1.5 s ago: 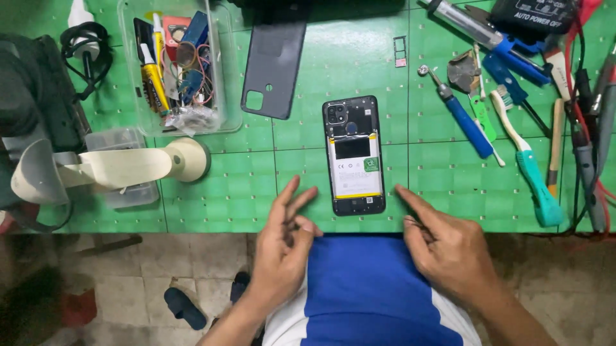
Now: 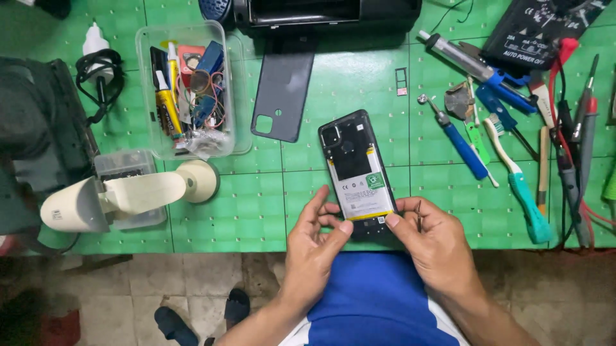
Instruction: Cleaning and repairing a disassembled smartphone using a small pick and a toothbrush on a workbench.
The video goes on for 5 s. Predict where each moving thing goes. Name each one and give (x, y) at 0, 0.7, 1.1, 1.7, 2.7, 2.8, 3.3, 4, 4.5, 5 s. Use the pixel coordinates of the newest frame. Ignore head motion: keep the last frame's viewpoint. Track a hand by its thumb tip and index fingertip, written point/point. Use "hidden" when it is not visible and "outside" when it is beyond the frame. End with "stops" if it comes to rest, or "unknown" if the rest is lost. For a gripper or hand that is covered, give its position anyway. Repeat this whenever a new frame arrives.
black smartphone with exposed battery: (358, 174) (358, 150) (356, 150) (356, 152) (354, 150) (354, 150) (356, 151) (354, 152) (356, 152) (359, 152)
left hand: (348, 223)/(325, 186) (376, 167)/(354, 140) (378, 169)/(352, 140) (379, 171)/(350, 141) (378, 170)/(350, 143) (379, 170)/(350, 143) (379, 168)/(352, 141) (377, 169)/(349, 142) (379, 168)/(352, 142) (382, 170)/(354, 141)
right hand: (392, 215)/(391, 215) (430, 209)/(415, 189) (416, 207)/(409, 189) (416, 207)/(408, 189) (411, 204)/(406, 190) (411, 205)/(406, 190) (411, 203)/(405, 189) (413, 202)/(416, 202) (422, 193)/(416, 197) (427, 186)/(416, 196)

